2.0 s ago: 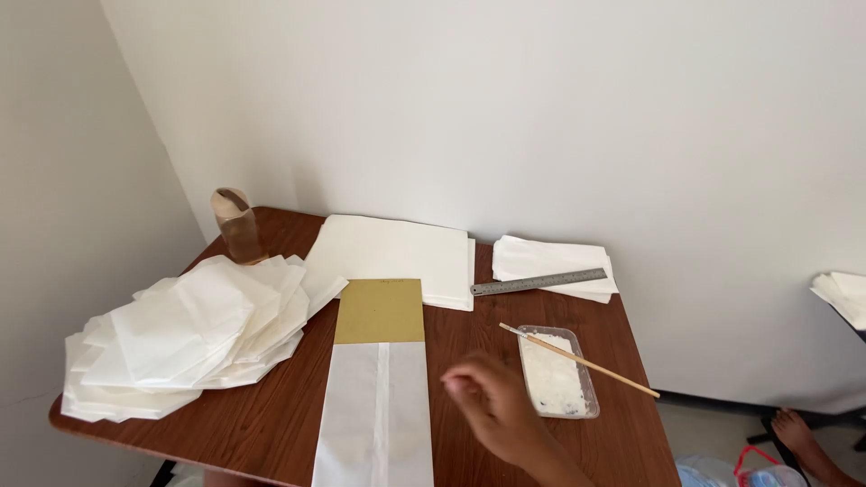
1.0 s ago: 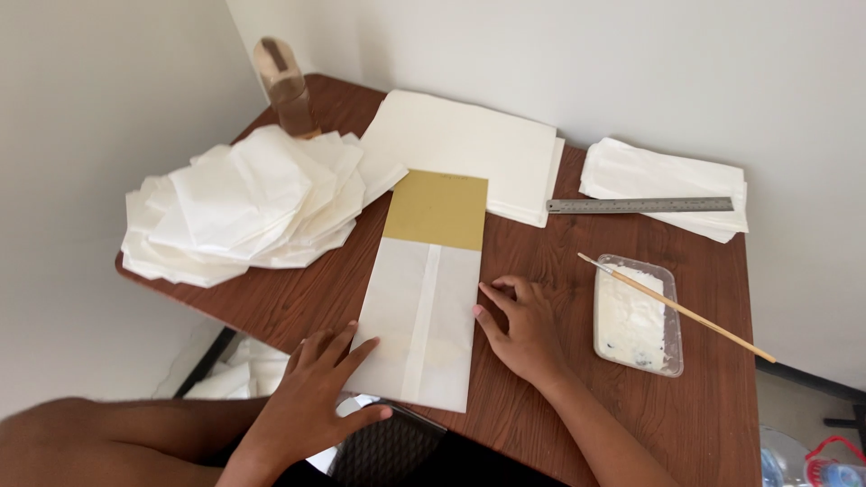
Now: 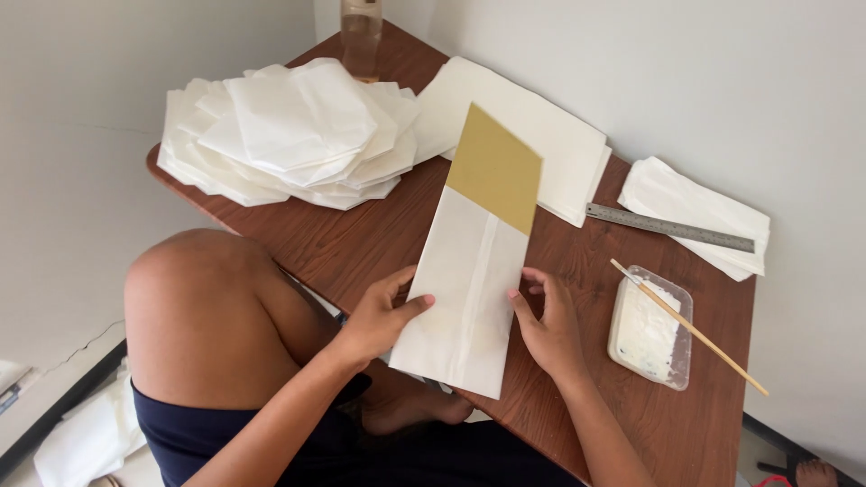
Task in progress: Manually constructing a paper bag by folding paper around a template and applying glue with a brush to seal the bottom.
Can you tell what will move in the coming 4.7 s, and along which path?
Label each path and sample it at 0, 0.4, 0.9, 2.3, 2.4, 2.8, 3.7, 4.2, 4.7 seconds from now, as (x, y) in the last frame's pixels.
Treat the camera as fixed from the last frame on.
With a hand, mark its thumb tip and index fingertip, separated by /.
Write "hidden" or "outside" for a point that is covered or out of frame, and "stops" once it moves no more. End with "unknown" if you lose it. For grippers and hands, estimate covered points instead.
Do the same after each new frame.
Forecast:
white paper bag: (463, 291) (485, 275) (477, 282) (475, 262) (477, 261) (480, 259) (482, 251) (479, 259) (486, 253)
yellow cardboard template: (495, 168) (539, 144) (513, 179) stops
left hand: (435, 295)/(439, 263) (440, 279)/(431, 237) (429, 342)/(448, 301) (426, 303)/(447, 267) (438, 297)/(454, 265) (462, 258)/(452, 269) (477, 246)/(460, 255) (471, 255)/(456, 256) (473, 259)/(496, 234)
right hand: (510, 289)/(524, 271) (534, 280)/(555, 258) (510, 291)/(517, 266) (497, 292)/(494, 284) (496, 290)/(495, 288) (499, 286)/(495, 289) (496, 263)/(501, 282) (496, 260)/(508, 280) (496, 259)/(508, 275)

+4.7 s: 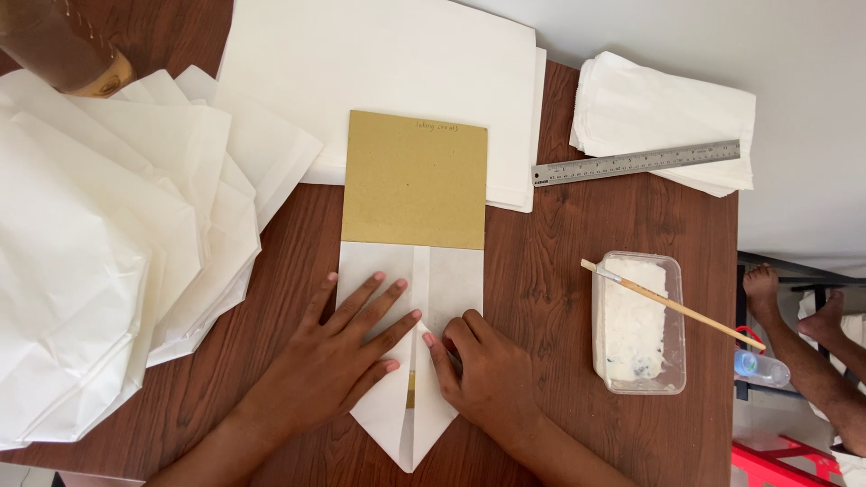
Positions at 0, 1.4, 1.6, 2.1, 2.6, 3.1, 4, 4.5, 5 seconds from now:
white paper bag: (413, 345) (413, 348) (412, 347) (404, 347) (405, 343) (408, 341) (412, 334) (409, 334) (403, 321)
wooden glue brush: (673, 306) (673, 306) (673, 306) (673, 306) (673, 306) (654, 295) (631, 283) (714, 312) (743, 349)
left hand: (399, 364)/(417, 312) (387, 366)/(416, 321) (388, 362)/(416, 316) (384, 365)/(407, 326) (387, 363)/(417, 323) (388, 363)/(414, 324) (385, 352)/(414, 326) (382, 356)/(411, 331) (370, 358)/(403, 323)
right hand: (430, 335)/(452, 348) outside outside/(375, 486) (429, 400)/(424, 347) (432, 392)/(411, 342) (732, 346)/(718, 313) (740, 303)/(692, 327) (848, 350)/(810, 341) outside/(827, 377)

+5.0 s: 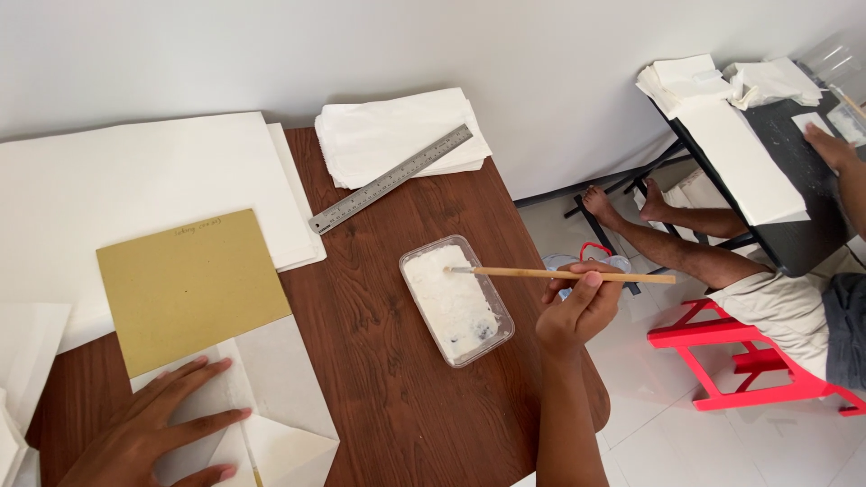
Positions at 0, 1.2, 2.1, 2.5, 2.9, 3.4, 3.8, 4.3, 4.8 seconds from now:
white paper bag: (250, 413) (248, 413) (249, 416) (249, 415) (248, 413) (236, 395) (256, 420) (248, 435) (251, 432)
wooden glue brush: (560, 275) (557, 263) (517, 248) (461, 280) (528, 281) (545, 305) (523, 281) (410, 381) (371, 431)
clear plastic glue tub: (456, 300) (456, 300) (456, 300) (426, 316) stops
left hand: (231, 469)/(247, 415) (231, 469)/(247, 415) (230, 486)/(248, 413) outside/(246, 415) outside/(249, 412) (227, 427)/(211, 368) (235, 482)/(253, 412) outside/(253, 409) outside/(257, 403)
right hand: (600, 276)/(576, 272) (594, 260)/(578, 263) (572, 249)/(554, 253) (510, 247)/(496, 261) (574, 276)/(546, 274) (586, 277)/(559, 284) (561, 254)/(545, 258) (425, 404)/(410, 387) (392, 444)/(366, 451)

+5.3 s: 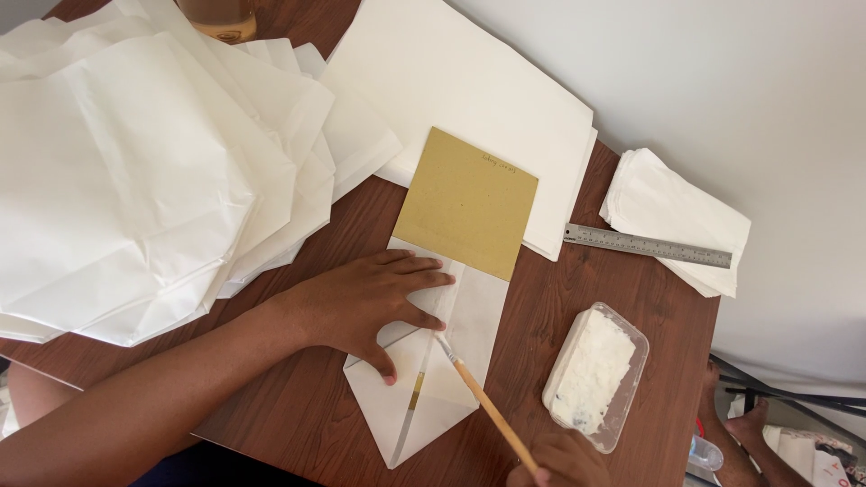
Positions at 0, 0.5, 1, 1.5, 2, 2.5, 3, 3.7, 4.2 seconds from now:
white paper bag: (426, 349) (426, 347) (426, 347) (424, 347) (423, 347) (425, 348) (425, 350) (429, 330) (415, 319)
wooden glue brush: (492, 411) (482, 409) (467, 416) (456, 423) (481, 415) (473, 412) (487, 427) (761, 462) (745, 451)
left hand: (392, 385)/(441, 329) (390, 385)/(441, 328) (392, 388)/(442, 330) (391, 385)/(441, 330) (393, 387)/(442, 328) (392, 388)/(441, 330) (393, 387)/(441, 331) (380, 375)/(435, 339) (362, 351)/(414, 308)
right hand: (534, 449)/(533, 466) (499, 467)/(496, 462) (512, 464)/(505, 470) (505, 466)/(505, 474) (524, 455)/(525, 470) (518, 466)/(525, 472) outside/(542, 468) (790, 484)/(744, 451) (773, 465)/(730, 443)

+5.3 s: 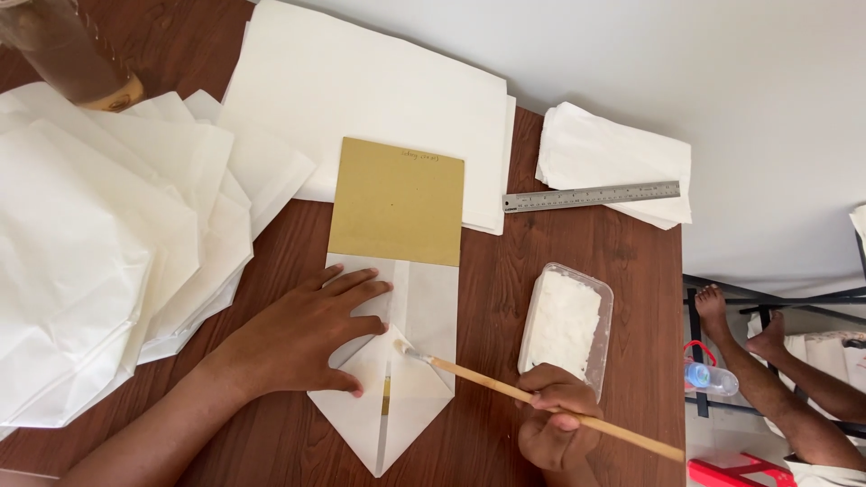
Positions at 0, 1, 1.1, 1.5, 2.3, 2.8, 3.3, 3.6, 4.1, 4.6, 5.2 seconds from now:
wooden glue brush: (539, 399) (549, 389) (549, 383) (554, 377) (567, 379) (655, 343) (606, 324) (595, 324) stops
left hand: (359, 395)/(380, 334) (361, 395)/(381, 334) (361, 395)/(381, 334) (360, 394)/(380, 334) (361, 393)/(382, 333) (354, 389)/(369, 335) (352, 362)/(344, 366) (359, 361)/(343, 364) (354, 355)/(338, 360) stops
right hand: (571, 414)/(540, 403) (590, 395)/(556, 388) (587, 393)/(555, 384) (590, 391)/(560, 380) (599, 386)/(565, 376) (711, 336)/(674, 342) (654, 304)/(628, 334) (639, 302)/(619, 337) (657, 347)/(644, 357) (411, 366)/(425, 360) (417, 357)/(418, 359)

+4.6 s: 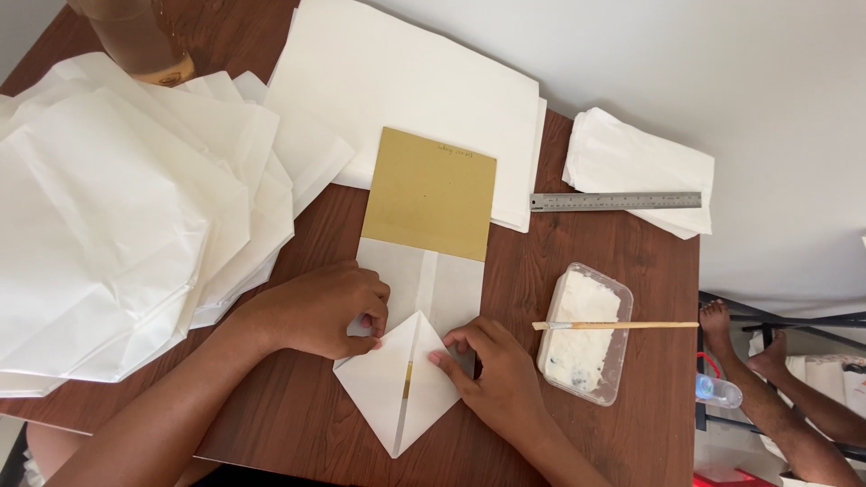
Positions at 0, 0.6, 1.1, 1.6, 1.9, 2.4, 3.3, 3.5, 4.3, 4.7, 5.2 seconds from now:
left hand: (377, 343)/(364, 343) (378, 345)/(364, 344) (411, 334)/(406, 322) (432, 312)/(420, 314) (431, 306)/(415, 306) (379, 335)/(376, 336) (367, 338)/(374, 345) (368, 340)/(374, 346) stops
right hand: (434, 355)/(448, 350) (441, 346)/(441, 348) (437, 347)/(442, 347) (438, 347)/(443, 346) (443, 343)/(446, 347) (441, 345)/(446, 346) (439, 350)/(440, 347) (439, 346)/(442, 347) (430, 357)/(431, 340) (415, 362)/(414, 365) (417, 373)/(409, 377)

